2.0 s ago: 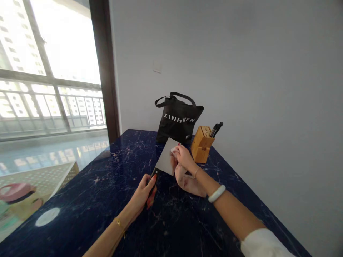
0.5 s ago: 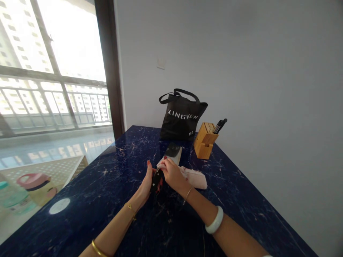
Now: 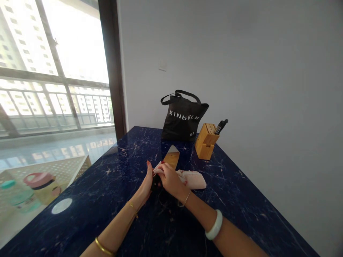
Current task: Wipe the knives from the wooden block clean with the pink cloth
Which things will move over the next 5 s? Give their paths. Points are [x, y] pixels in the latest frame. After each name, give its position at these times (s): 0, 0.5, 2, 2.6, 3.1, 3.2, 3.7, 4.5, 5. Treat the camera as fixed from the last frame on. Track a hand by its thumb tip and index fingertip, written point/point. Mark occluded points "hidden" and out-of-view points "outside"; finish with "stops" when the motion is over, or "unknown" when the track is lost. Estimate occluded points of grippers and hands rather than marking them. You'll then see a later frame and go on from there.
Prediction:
black-handled cleaver: [168, 161] [166, 164] [166, 163] [171, 157] [170, 160] [170, 159] [169, 161] [159, 151] [202, 159]
pink cloth: [189, 179] [186, 181] [186, 181] [191, 181] [183, 175] [187, 173] [186, 174] [196, 176] [180, 166]
left hand: [151, 163]/[163, 172] [148, 162]/[159, 171] [151, 164]/[162, 170] [165, 173]/[164, 171] [165, 171]/[165, 169] [165, 171]/[165, 168] [165, 171]/[164, 170] [156, 163]/[156, 163] [192, 171]/[195, 172]
right hand: [161, 171]/[157, 170] [159, 178]/[154, 176] [161, 174]/[158, 173] [169, 160]/[167, 159] [177, 147]/[176, 148] [180, 142]/[178, 143] [178, 144]/[177, 144] [176, 167]/[170, 155] [200, 168]/[195, 163]

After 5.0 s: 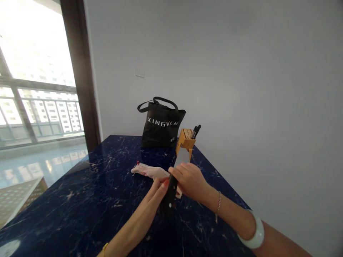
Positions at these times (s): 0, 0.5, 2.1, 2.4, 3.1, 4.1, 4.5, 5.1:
black-handled cleaver: [178, 166] [207, 122] [184, 125] stops
pink cloth: [155, 173] [155, 173] [155, 173] [155, 173] [155, 173] [156, 175] [171, 173] [192, 174]
slim pointed kitchen knife: [195, 132] [195, 132] [195, 132] [193, 134] [199, 100] [121, 177] [131, 181] [141, 183]
left hand: [165, 181]/[170, 180] [147, 185]/[149, 188] [147, 187]/[149, 192] [147, 188]/[148, 192] [146, 186]/[148, 191] [127, 177]/[130, 178] [135, 182]/[138, 182] [145, 188]/[145, 189]
right hand: [175, 176]/[170, 171] [205, 119]/[204, 117] unknown

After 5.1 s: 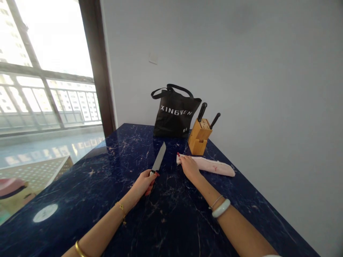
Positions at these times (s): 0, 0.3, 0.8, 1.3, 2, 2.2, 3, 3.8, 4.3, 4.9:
pink cloth: [207, 165] [202, 168] [192, 172] [193, 173] [202, 170] [199, 170] [194, 173] [193, 173] [195, 172] [192, 172]
slim pointed kitchen knife: [155, 168] [160, 168] [164, 161] [165, 163] [162, 172] [161, 170] [165, 165] [161, 164] [164, 165] [161, 160]
left hand: [159, 173]/[158, 174] [160, 175]/[160, 175] [161, 175]/[161, 175] [161, 175]/[161, 175] [161, 178]/[162, 179] [159, 178]/[161, 178] [160, 178]/[163, 177] [156, 181]/[159, 175] [159, 180]/[161, 177] [159, 171]/[160, 172]
right hand: [182, 162]/[180, 160] [177, 162]/[176, 161] [163, 171]/[161, 170] [163, 172]/[160, 171] [175, 152]/[173, 151] [171, 156]/[168, 156] [166, 170]/[162, 169] [163, 172]/[159, 171] [168, 163]/[166, 163] [163, 170]/[160, 169]

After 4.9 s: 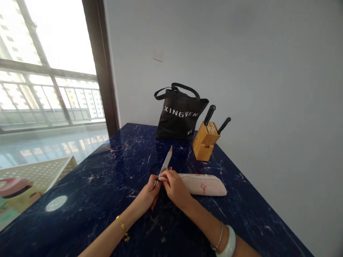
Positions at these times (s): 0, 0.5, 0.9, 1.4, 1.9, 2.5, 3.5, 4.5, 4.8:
pink cloth: [197, 184] [196, 186] [205, 182] [194, 186] [207, 184] [195, 186] [208, 183] [196, 186] [197, 186]
slim pointed kitchen knife: [162, 171] [165, 170] [162, 172] [160, 172] [162, 177] [162, 172] [162, 178] [163, 173] [163, 174]
left hand: [161, 181]/[162, 181] [162, 182]/[162, 183] [160, 178]/[162, 180] [161, 184]/[159, 183] [162, 188]/[161, 186] [160, 187]/[161, 184] [161, 189]/[161, 186] [164, 186]/[164, 180] [155, 176]/[163, 178]
right hand: [165, 179]/[161, 179] [165, 180]/[161, 178] [173, 160]/[170, 159] [163, 176]/[159, 177] [174, 158]/[172, 159] [165, 175]/[160, 175] [177, 158]/[176, 158] [166, 180]/[163, 179] [166, 181]/[163, 181]

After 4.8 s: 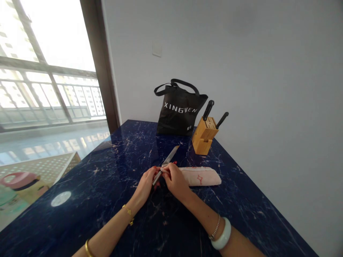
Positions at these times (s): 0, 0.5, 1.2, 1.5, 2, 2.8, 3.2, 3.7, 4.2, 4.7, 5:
pink cloth: [195, 176] [189, 178] [191, 179] [187, 181] [184, 182] [190, 180] stops
slim pointed kitchen knife: [163, 166] [162, 165] [161, 164] [157, 162] [156, 161] [164, 164] [164, 167] [162, 168] [164, 162] [163, 162] [161, 163]
left hand: [156, 167]/[164, 170] [152, 165]/[162, 167] [154, 165]/[163, 165] [147, 163]/[157, 162] [146, 163]/[158, 163] [152, 165]/[160, 159] [153, 166]/[160, 163] [156, 166]/[164, 165] [155, 166]/[164, 162] [152, 165]/[163, 162] [149, 164]/[161, 161]
right hand: [166, 172]/[163, 172] [159, 182]/[155, 182] [162, 176]/[157, 174] [155, 185]/[150, 186] [153, 191]/[150, 194] [164, 175]/[159, 174] [162, 177]/[158, 176] [161, 179]/[156, 179] [164, 172]/[160, 170] [164, 172]/[160, 170] [158, 180]/[153, 181]

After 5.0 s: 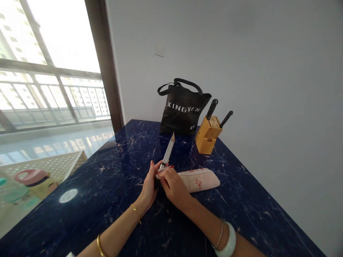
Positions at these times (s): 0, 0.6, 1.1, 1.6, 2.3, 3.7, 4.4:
right hand: [163, 179]/[158, 179] [158, 187]/[154, 190] [161, 182]/[157, 183] [166, 177]/[161, 176] [166, 175]/[162, 174] [164, 177]/[159, 176] [164, 177]/[158, 178]

